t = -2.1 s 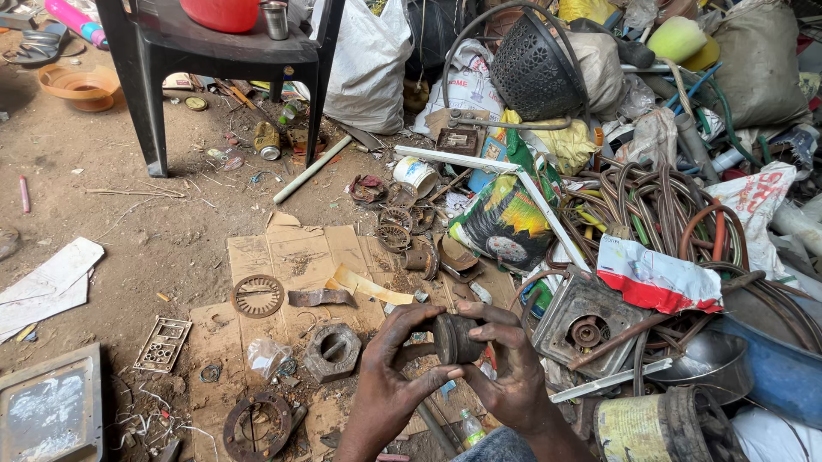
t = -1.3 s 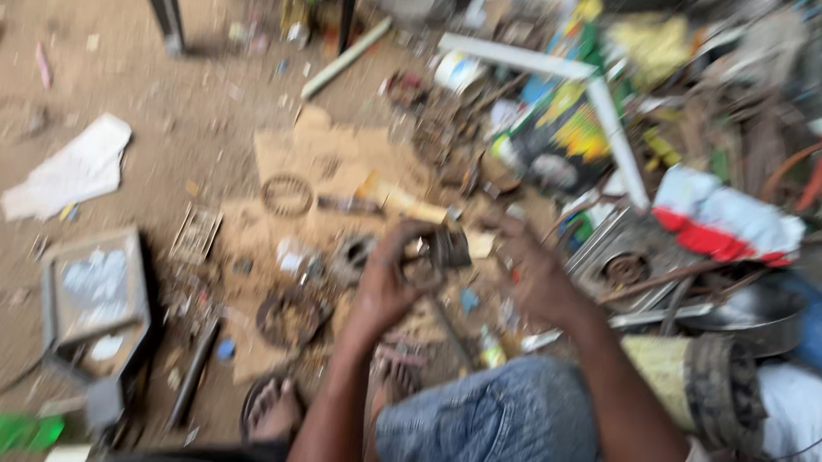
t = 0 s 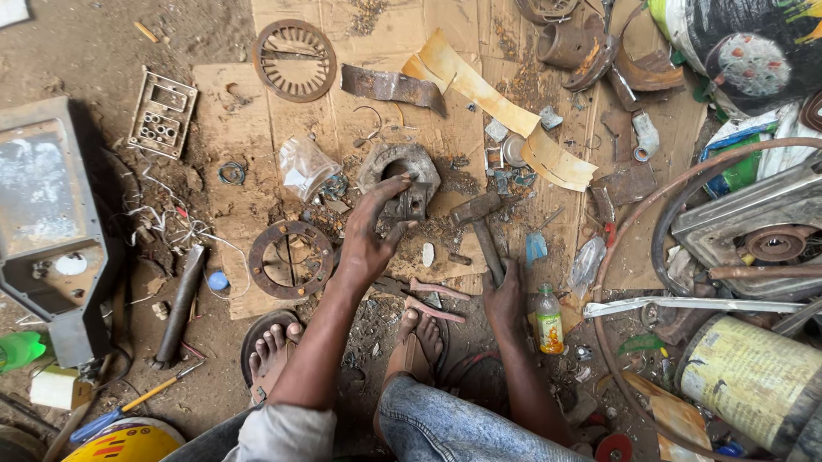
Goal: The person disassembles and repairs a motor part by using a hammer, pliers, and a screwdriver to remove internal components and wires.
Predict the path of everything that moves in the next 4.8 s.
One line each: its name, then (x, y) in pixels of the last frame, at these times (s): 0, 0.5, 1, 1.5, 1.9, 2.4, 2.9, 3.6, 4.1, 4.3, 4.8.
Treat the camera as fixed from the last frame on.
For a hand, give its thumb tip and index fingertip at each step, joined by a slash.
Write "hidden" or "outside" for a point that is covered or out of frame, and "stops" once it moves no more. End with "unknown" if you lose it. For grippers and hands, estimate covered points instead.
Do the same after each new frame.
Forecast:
dark cylindrical metal motor part: (407, 201) (447, 226) (439, 225) (404, 201) (427, 221) (426, 227) (410, 201) (404, 197) stops
short metal tube: (460, 259) (460, 259) (460, 259) (467, 257) (475, 267) (476, 271) (478, 268) (428, 192) stops
left hand: (410, 227)/(403, 186) (444, 257)/(434, 204) (442, 248)/(426, 200) (416, 225)/(403, 185) (399, 227)/(439, 213) (398, 230)/(438, 215) (418, 226)/(408, 177) (405, 218)/(402, 173) (409, 218)/(404, 174) stops
right hand: (487, 272)/(501, 261) (487, 276)/(501, 265) (487, 277)/(501, 262) (465, 268)/(464, 251) (465, 277)/(467, 261) (467, 279)/(470, 265) (473, 275)/(474, 260) (430, 206)/(428, 189) (423, 205)/(421, 187) stops

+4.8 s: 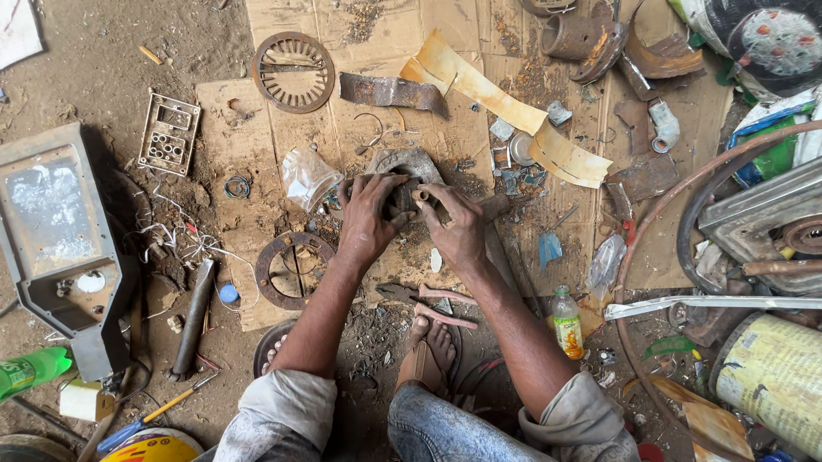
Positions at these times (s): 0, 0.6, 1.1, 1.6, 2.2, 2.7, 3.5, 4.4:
hammer: (496, 240) (496, 240) (493, 241) (491, 243) (456, 238) (461, 247) (505, 261) (481, 253)
left hand: (415, 218)/(405, 173) (420, 205)/(418, 182) (416, 202)/(415, 184) (413, 204)/(411, 188) (415, 201)/(412, 184) (418, 203)/(417, 185) (414, 198)/(413, 184) (409, 198)/(403, 171)
right hand: (424, 206)/(425, 188) (431, 211)/(434, 186) (500, 282)/(515, 265) (484, 271)/(493, 262) (474, 283)/(488, 266) (475, 285)/(486, 272) (506, 296)/(510, 285) (475, 276)/(486, 273)

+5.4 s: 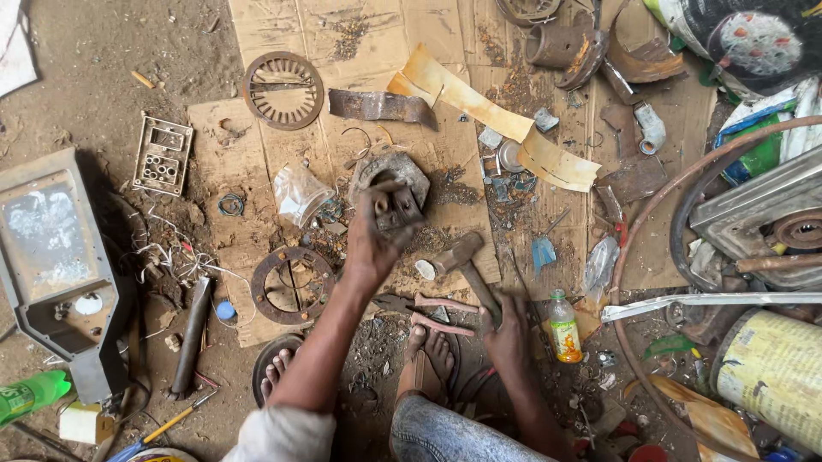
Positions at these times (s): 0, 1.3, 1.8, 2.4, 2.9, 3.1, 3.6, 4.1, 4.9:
dark cylindrical metal motor part: (397, 208) (481, 295) (477, 295) (472, 290) (463, 272) (446, 247) (389, 196) (380, 214) (380, 214)
hammer: (475, 281) hidden hidden hidden hidden hidden (473, 250) (471, 267) (439, 226)
short metal tube: (381, 205) (422, 287) (437, 302) (430, 286) hidden hidden hidden (397, 259) (397, 259)
left hand: (418, 224)/(396, 191) (486, 324)/(442, 285) (487, 321)/(455, 290) (473, 317)/(447, 280) (410, 282)/(390, 270) (397, 287)/(383, 267) (382, 272)/(372, 248) (310, 98)/(301, 71) outside
right hand: (485, 309)/(497, 292) (500, 322)/(514, 259) (494, 327)/(505, 256) (473, 313)/(490, 258) (446, 286)/(466, 246) (427, 263)/(448, 217) (385, 218)/(389, 172) (478, 294)/(498, 276) (451, 251)/(449, 252)

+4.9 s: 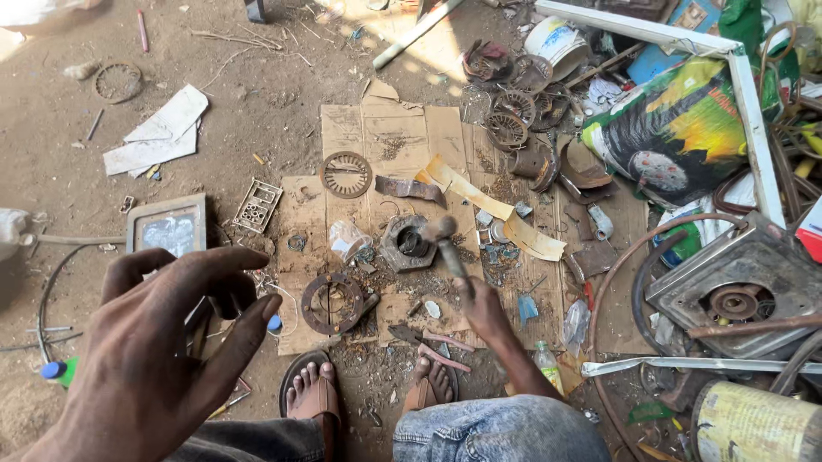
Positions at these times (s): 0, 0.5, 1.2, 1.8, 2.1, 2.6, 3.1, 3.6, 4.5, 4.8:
dark cylindrical metal motor part: (410, 241) (410, 241) (410, 241) (344, 198) (407, 224) (419, 231) (417, 230) (393, 217) stops
hammer: (452, 259) (708, 265) (480, 297) (480, 312) (476, 311) (478, 306) (476, 307) (473, 254) (484, 281) (692, 240)
left hand: (259, 316)/(249, 256) (240, 299)/(205, 245) (289, 252)/(286, 241) (338, 213)/(342, 190) (404, 245)/(406, 212) (414, 253)/(419, 220) (418, 257)/(414, 221) (355, 217)/(358, 157) (210, 204)/(200, 172) (211, 184)/(201, 155)
right hand: (461, 281)/(459, 288) (666, 269)/(619, 245) (486, 317)/(492, 310) (485, 333)/(496, 333) (479, 334)/(488, 334) (481, 330)/(486, 328) (480, 332)/(484, 333) (481, 282)/(480, 296) (489, 313)/(489, 330) (548, 268)/(531, 278)

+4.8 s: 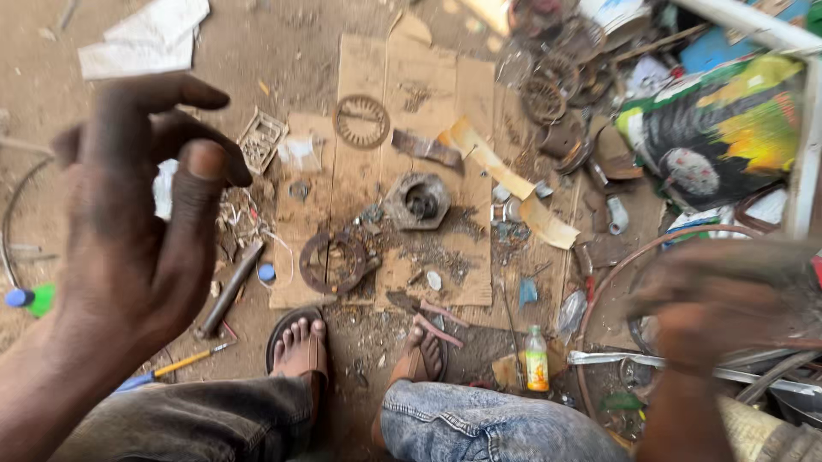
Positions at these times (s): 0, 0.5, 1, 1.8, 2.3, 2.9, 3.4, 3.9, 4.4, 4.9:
hammer: (758, 267) (481, 241) (483, 303) (475, 309) (481, 303) (453, 218) (558, 188) (493, 238) (496, 304) (477, 312)
left hand: (219, 147)/(205, 100) (142, 129)/(122, 78) (361, 259)/(362, 222) (433, 224)/(433, 185) (431, 228)/(424, 172) (309, 249)/(334, 185) (276, 240)/(268, 188) (268, 184)/(257, 143) (352, 224)/(358, 182) (432, 237)/(427, 199)
right hand: (579, 270)/(555, 275) (477, 267)/(479, 285) (488, 325)/(498, 324) (476, 336)/(484, 333) (482, 331)/(485, 333) (461, 250)/(463, 258) (548, 236)/(543, 253) (507, 257)/(502, 276) (497, 328)/(503, 339) (478, 353)/(491, 345)

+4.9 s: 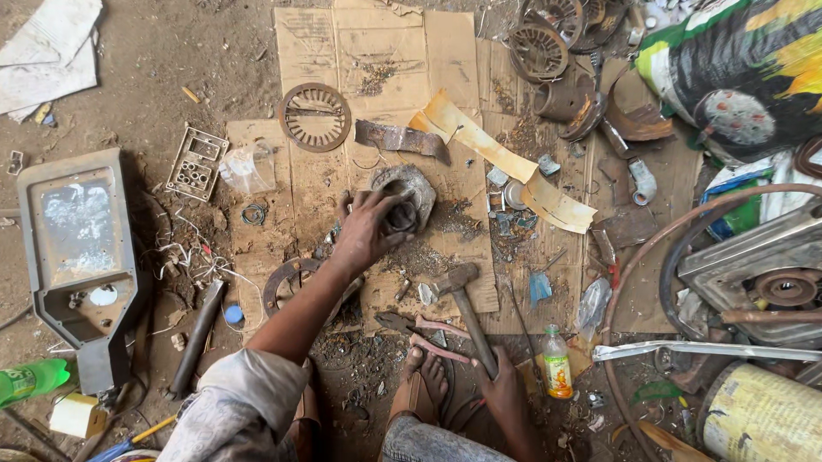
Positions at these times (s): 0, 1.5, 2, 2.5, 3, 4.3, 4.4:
hammer: (471, 314) (469, 317) (464, 272) (435, 248) (434, 249) (439, 250) (447, 251)
right hand: (474, 362)/(489, 350) (475, 364)/(486, 356) (479, 321)/(479, 339) (447, 294)/(449, 313) (448, 294)/(450, 313) (450, 300)/(448, 310) (458, 302)/(456, 317)

